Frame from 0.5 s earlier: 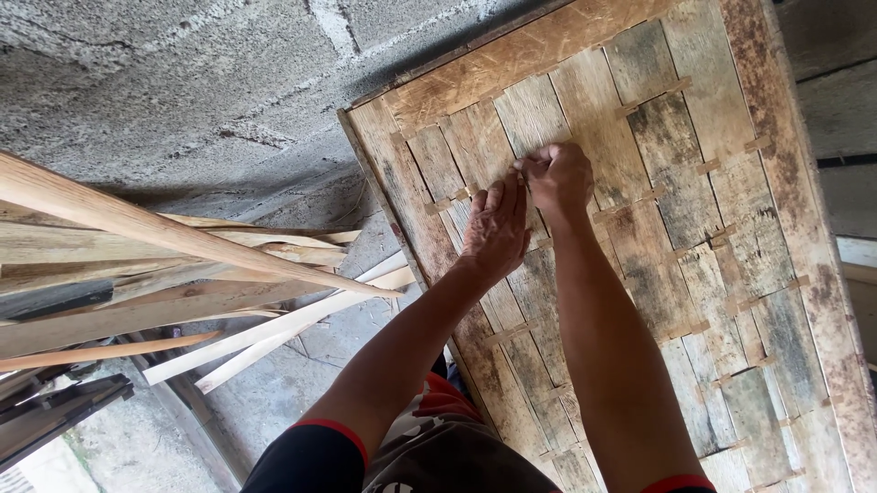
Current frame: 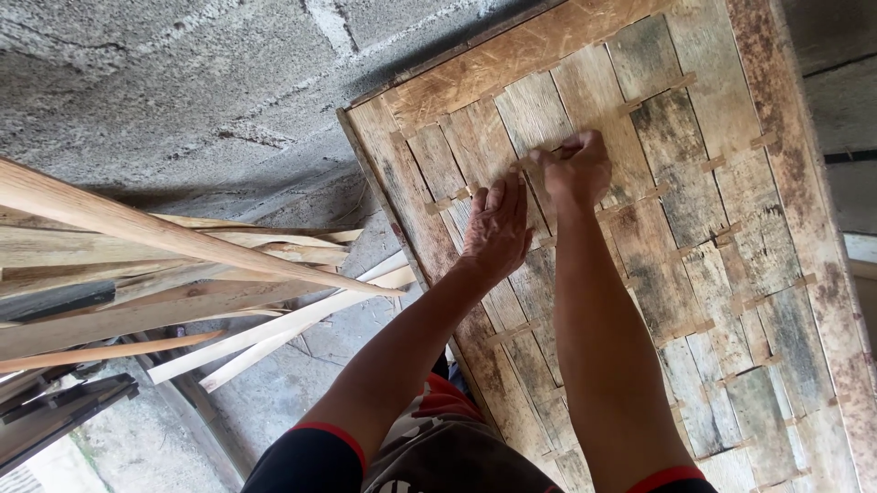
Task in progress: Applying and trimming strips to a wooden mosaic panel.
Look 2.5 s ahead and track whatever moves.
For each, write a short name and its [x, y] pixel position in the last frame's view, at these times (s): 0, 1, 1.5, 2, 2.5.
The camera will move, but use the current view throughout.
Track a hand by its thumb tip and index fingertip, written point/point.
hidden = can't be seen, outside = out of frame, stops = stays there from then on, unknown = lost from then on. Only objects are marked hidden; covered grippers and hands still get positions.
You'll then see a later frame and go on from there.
small brown tape strip: [559, 148] [589, 177] stops
left hand: [533, 230]/[517, 173] [554, 244]/[540, 179] [553, 241]/[535, 176] [528, 250]/[520, 185] [508, 292]/[503, 232]
right hand: [534, 151]/[569, 145] [604, 405]/[637, 400] [570, 376]/[615, 370] stops

